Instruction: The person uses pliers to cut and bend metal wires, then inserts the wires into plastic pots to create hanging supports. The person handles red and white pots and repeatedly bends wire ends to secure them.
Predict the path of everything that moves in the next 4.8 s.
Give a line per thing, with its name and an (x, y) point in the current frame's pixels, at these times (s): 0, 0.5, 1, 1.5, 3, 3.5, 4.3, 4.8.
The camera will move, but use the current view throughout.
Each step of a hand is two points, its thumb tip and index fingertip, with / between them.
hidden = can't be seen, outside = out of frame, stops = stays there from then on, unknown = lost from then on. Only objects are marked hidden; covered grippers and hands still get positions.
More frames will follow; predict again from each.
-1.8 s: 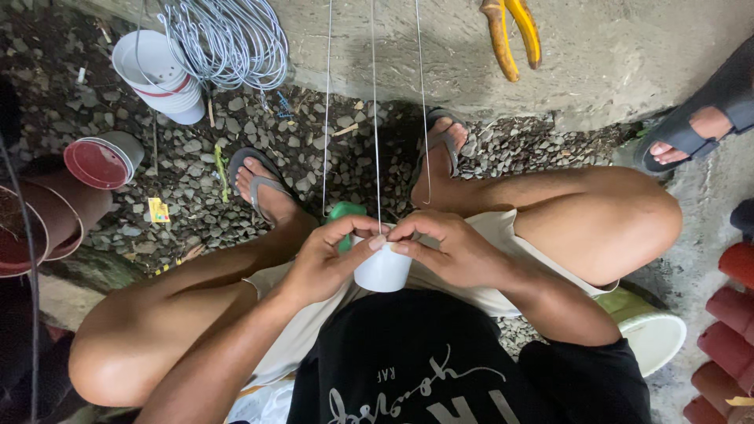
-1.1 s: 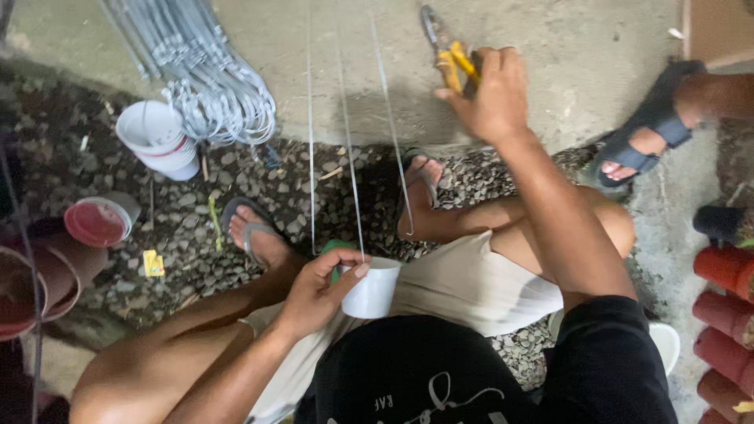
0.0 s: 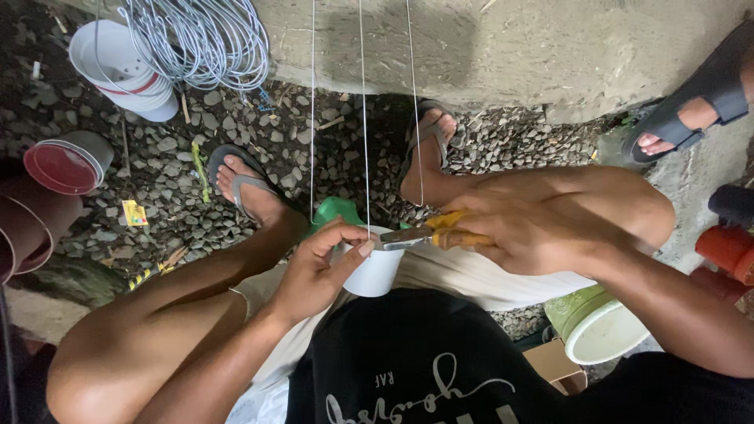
small white plastic pot: (372, 264) (374, 266) (372, 265) (370, 266) (372, 280) (372, 278) stops
yellow-handled pliers: (438, 233) (432, 239) (432, 244) (430, 247) (425, 253) (425, 251) stops
three-strand metal wire hanger: (365, 118) (369, 121) (369, 120) (370, 121) (367, 138) stops
left hand: (369, 250)/(373, 242) (372, 251)/(377, 242) (373, 252)/(380, 243) (372, 253)/(378, 244) (374, 269)/(376, 267) stops
right hand: (474, 247)/(439, 236) (459, 259)/(436, 247) (447, 265)/(425, 252) (445, 271)/(434, 259) (439, 272)/(428, 270) (444, 268)/(426, 259) stops

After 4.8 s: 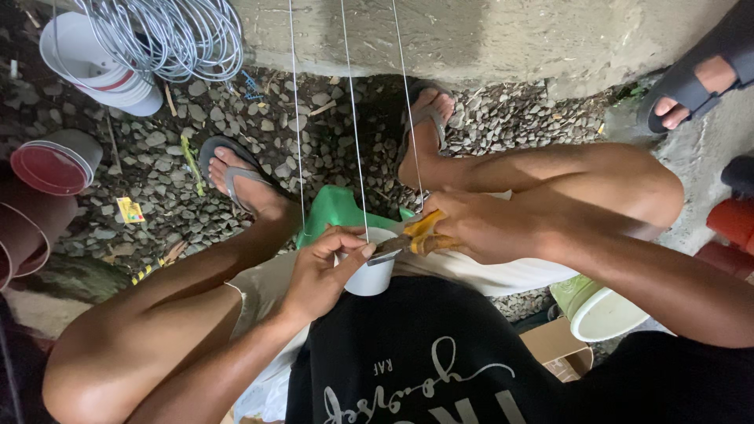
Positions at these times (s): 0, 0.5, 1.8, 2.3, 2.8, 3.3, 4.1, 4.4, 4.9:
small white plastic pot: (368, 264) (367, 263) (369, 265) (368, 265) (365, 266) (371, 256) (339, 232) (339, 231) (347, 231)
yellow-handled pliers: (419, 236) (418, 237) (423, 239) (421, 238) (420, 240) (428, 228) outside stops
three-strand metal wire hanger: (355, 119) (355, 117) (356, 115) (356, 115) (356, 114) (350, 103) (309, 53) (292, 48) (298, 50)
left hand: (371, 254)/(371, 252) (369, 252)/(369, 250) (369, 253)/(370, 248) (370, 252)/(372, 248) (368, 251)/(370, 248) (365, 242)/(368, 235) (329, 216)/(331, 204) (306, 208)/(312, 199) (298, 192)/(304, 177)
right hand: (443, 250)/(423, 246) (432, 257)/(420, 247) (433, 256)/(421, 249) (431, 255)/(419, 250) (430, 251)/(420, 245) (446, 239)/(430, 229) (430, 53)/(473, 20) (385, 158)/(376, 161) (378, 187)/(374, 192)

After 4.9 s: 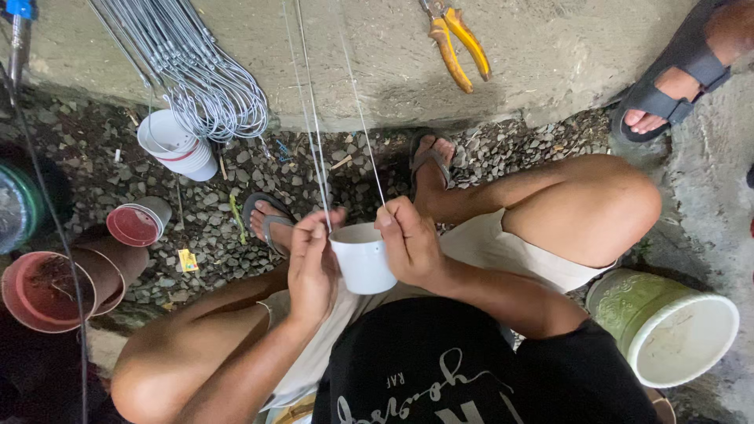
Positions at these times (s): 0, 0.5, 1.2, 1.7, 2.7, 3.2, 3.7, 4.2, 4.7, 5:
small white plastic pot: (364, 258) (380, 265) (383, 263) (382, 265) (377, 277) (370, 284) stops
yellow-handled pliers: (451, 35) (451, 35) (451, 35) (451, 35) (469, 52) (412, 217) (404, 239) (409, 235) stops
three-strand metal wire hanger: (316, 115) (372, 138) (367, 146) (361, 146) (355, 160) (354, 170) (353, 174) (351, 176) stops
left hand: (321, 227)/(326, 215) (372, 252)/(375, 245) (376, 248)/(373, 243) (382, 262)/(373, 250) (379, 277)/(379, 265) (378, 281)/(373, 262) (375, 284)/(372, 265) stops
right hand: (386, 215)/(385, 221) (399, 228)/(394, 235) (385, 247)/(372, 229) (381, 246)/(368, 233) (480, 65)/(486, 42) (447, 244)/(435, 235) (440, 269)/(429, 267) (440, 267)/(421, 260) (451, 270)/(440, 264) (445, 266)/(441, 266)

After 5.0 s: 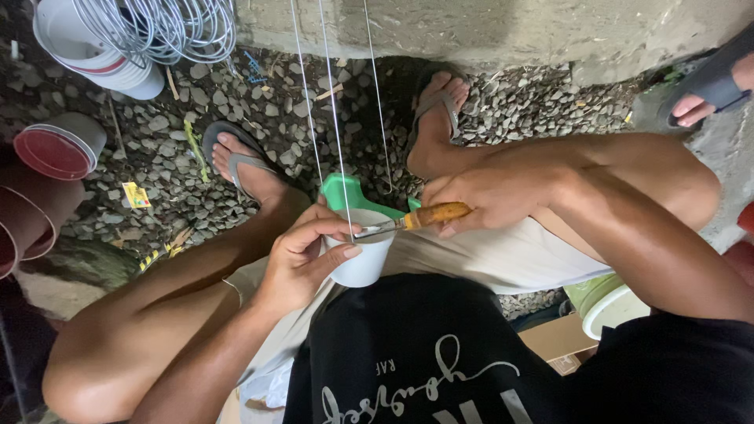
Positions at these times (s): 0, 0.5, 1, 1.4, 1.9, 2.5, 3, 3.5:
small white plastic pot: (359, 250) (369, 248) (367, 245) (366, 251) (370, 245) (380, 249) (377, 250) (379, 259)
yellow-handled pliers: (415, 219) (416, 212) (419, 220) (421, 226) (421, 220) (431, 232) (428, 233) (428, 244)
three-strand metal wire hanger: (336, 119) (343, 121) (344, 114) (348, 117) (341, 114) (354, 131) (358, 129) (357, 136)
left hand: (356, 254)/(358, 233) (360, 255)/(364, 235) (363, 251)/(366, 232) (365, 255)/(366, 236) (361, 246)/(363, 234) (374, 250)/(372, 243) (376, 251)/(374, 243) (377, 261)/(375, 254)
right hand: (440, 238)/(434, 235) (444, 231)/(427, 219) (451, 235)/(445, 227) (452, 242)/(445, 230) (454, 236)/(424, 229) (471, 246)/(436, 237) (477, 239)/(436, 239) (456, 263)/(432, 259)

